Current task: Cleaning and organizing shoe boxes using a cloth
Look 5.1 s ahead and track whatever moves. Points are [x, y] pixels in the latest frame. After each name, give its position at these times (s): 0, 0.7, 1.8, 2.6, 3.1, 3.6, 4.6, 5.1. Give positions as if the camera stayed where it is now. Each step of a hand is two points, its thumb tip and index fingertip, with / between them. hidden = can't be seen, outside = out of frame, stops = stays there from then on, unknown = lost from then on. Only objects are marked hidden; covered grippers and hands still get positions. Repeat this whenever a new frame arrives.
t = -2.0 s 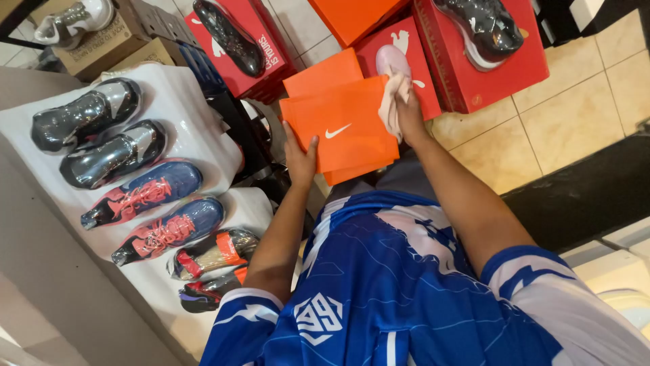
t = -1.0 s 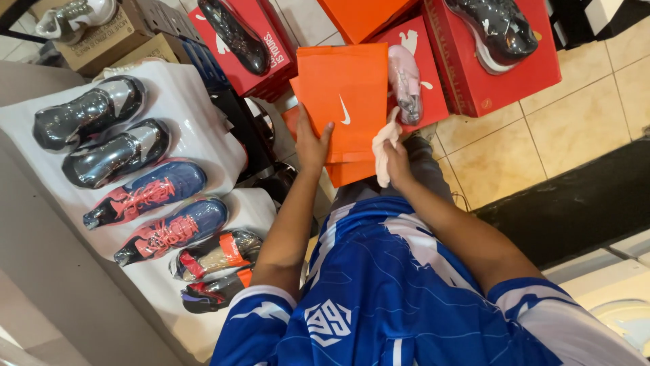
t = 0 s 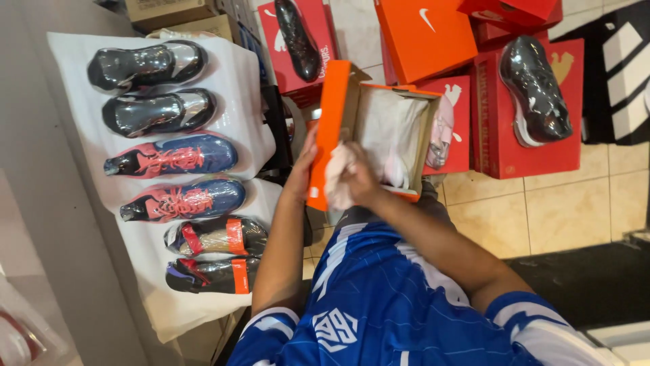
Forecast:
pale pink cloth: [340, 175] [327, 132] [420, 119] [415, 105] [362, 127] [374, 215] [349, 193] [351, 187]
orange Nike shoe box: [374, 140] [339, 146] [376, 131] [374, 169] [337, 203] [353, 285] [327, 242] [329, 236]
left hand: [316, 143]/[321, 121] [280, 151]/[286, 135] [360, 146]/[376, 123] [336, 170]/[312, 166] [339, 217]/[333, 221] [353, 290]/[352, 283] [344, 233]/[346, 235] [349, 223]/[344, 231]
right hand: [345, 155]/[339, 145] [324, 125]/[338, 98] [408, 113]/[411, 83] [418, 98]/[423, 81] [349, 133]/[345, 114] [376, 222]/[363, 207] [348, 195]/[344, 188] [349, 189]/[346, 183]

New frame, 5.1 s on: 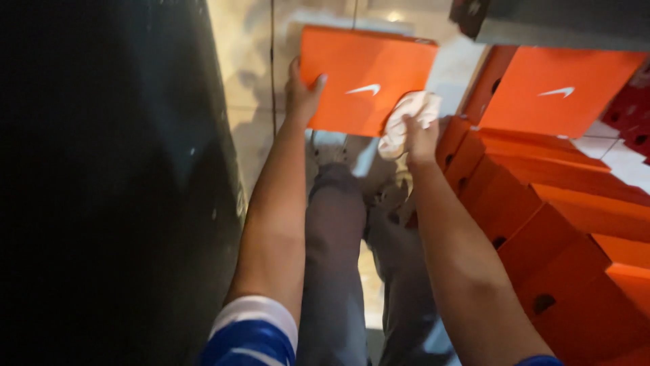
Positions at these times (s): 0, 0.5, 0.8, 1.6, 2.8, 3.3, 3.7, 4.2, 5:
pale pink cloth: [408, 120] [411, 99] [410, 101] [395, 107] [432, 87] [439, 94] [444, 101] [439, 98] [423, 108]
orange Nike shoe box: [366, 83] [353, 82] [348, 77] [320, 35] stops
orange Nike shoe box: [554, 91] [554, 91] [554, 91] [554, 91] [438, 51] [433, 60] [435, 59] [440, 55] [417, 67]
left hand: [320, 80]/[300, 57] [326, 76]/[289, 55] [325, 75]/[294, 56] [350, 88]/[328, 63] [392, 81]/[384, 52] [394, 82]/[374, 55] [397, 76]/[371, 52] [400, 49]/[392, 29] [386, 70]/[361, 67]
right hand: [409, 119]/[419, 110] [415, 104]/[420, 96] [408, 95]/[423, 98] [403, 113]/[406, 102] [445, 85]/[478, 83] [475, 96]/[483, 109] [463, 92]/[483, 95] [460, 97]/[473, 86] [442, 98]/[459, 96]

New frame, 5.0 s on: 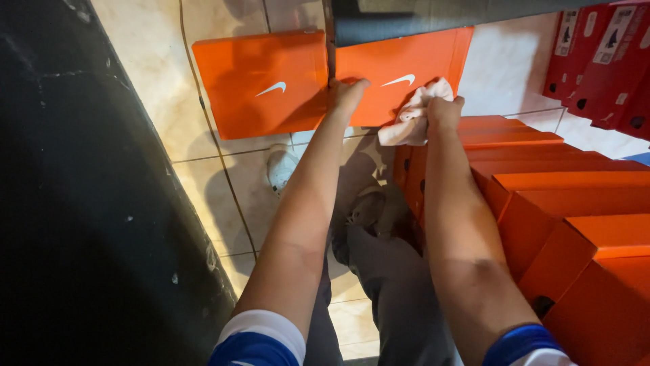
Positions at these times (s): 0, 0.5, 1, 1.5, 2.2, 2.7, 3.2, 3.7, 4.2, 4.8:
pale pink cloth: [414, 114] [432, 101] [418, 193] outside hidden hidden hidden hidden hidden hidden
orange Nike shoe box: [400, 77] [402, 76] [402, 174] hidden hidden hidden hidden hidden hidden hidden
left hand: [368, 83]/[341, 82] [357, 85]/[330, 78] [334, 189]/[294, 170] unknown
right hand: [434, 101]/[451, 96] [461, 97]/[473, 76] [436, 187]/[463, 153] unknown

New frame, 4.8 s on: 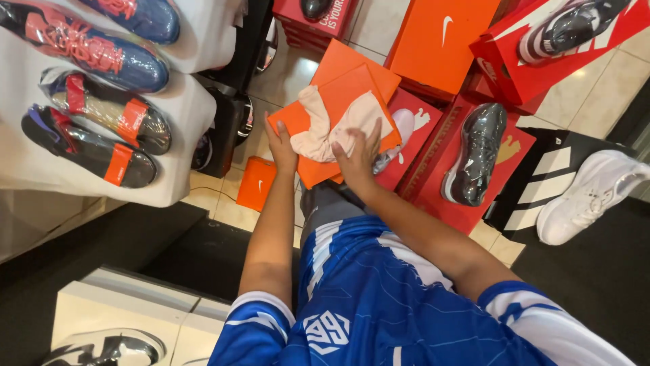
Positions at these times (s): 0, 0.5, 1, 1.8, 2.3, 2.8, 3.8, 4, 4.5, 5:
pale pink cloth: [335, 127] [329, 117] [381, 103] [401, 114] [366, 85] [373, 94] [342, 169] [314, 181] [294, 189] [287, 153]
orange Nike shoe box: [335, 124] [331, 122] [340, 145] [343, 113] [326, 104] [330, 111] [300, 111] [301, 116] [302, 114] [305, 100]
left hand: [278, 120]/[264, 111] [277, 124]/[263, 113] [292, 139]/[278, 127] [292, 148]/[283, 143] [298, 125]/[283, 116] [298, 127]/[282, 117] [269, 133]/[254, 120] [270, 135]/[254, 120] [277, 136]/[262, 122] [286, 169]/[284, 139]
right hand: [332, 142]/[346, 130] [337, 137]/[323, 122] [376, 129]/[378, 112] [407, 121]/[411, 103] [373, 68]/[378, 62] [379, 79]/[382, 70] [345, 170]/[344, 168] [315, 175]/[317, 171] [296, 176]/[293, 172] [297, 146]/[291, 144]

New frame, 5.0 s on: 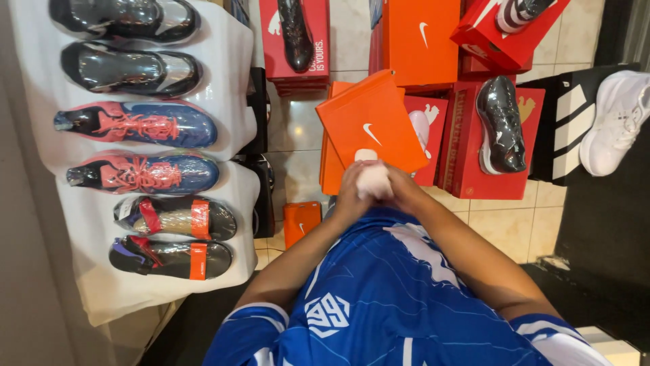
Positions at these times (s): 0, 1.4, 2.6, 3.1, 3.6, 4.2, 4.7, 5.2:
pale pink cloth: [372, 178] [404, 145] [303, 198] [340, 215] [343, 210] [337, 316] [329, 280] [338, 277]
orange Nike shoe box: [372, 127] [358, 125] [366, 143] [365, 145] [303, 159] [321, 260] [319, 250] [321, 253]
left hand: [375, 192]/[365, 167] [406, 171]/[420, 146] [305, 175]/[297, 184] [333, 190]/[327, 189] [317, 193]/[317, 196] [315, 298]/[317, 299] [312, 269]/[318, 271] [325, 273]/[326, 273]
right hand: [381, 168]/[371, 168] [444, 162]/[440, 113] [387, 155]/[402, 122] [389, 139]/[404, 123] [306, 131]/[301, 113] [341, 233]/[336, 212] [331, 234]/[331, 222] [333, 235]/[319, 230]

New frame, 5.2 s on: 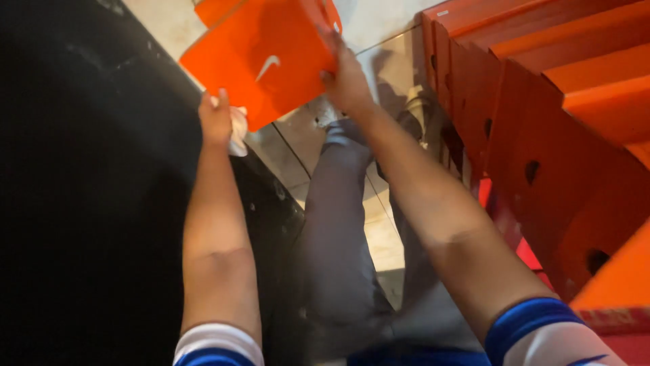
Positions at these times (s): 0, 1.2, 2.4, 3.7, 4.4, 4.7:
pale pink cloth: [237, 130] [264, 108] outside hidden hidden hidden
left hand: [222, 93]/[221, 90] [222, 68]/[207, 70] outside unknown
right hand: [329, 77]/[325, 31] [311, 108]/[320, 73] outside unknown

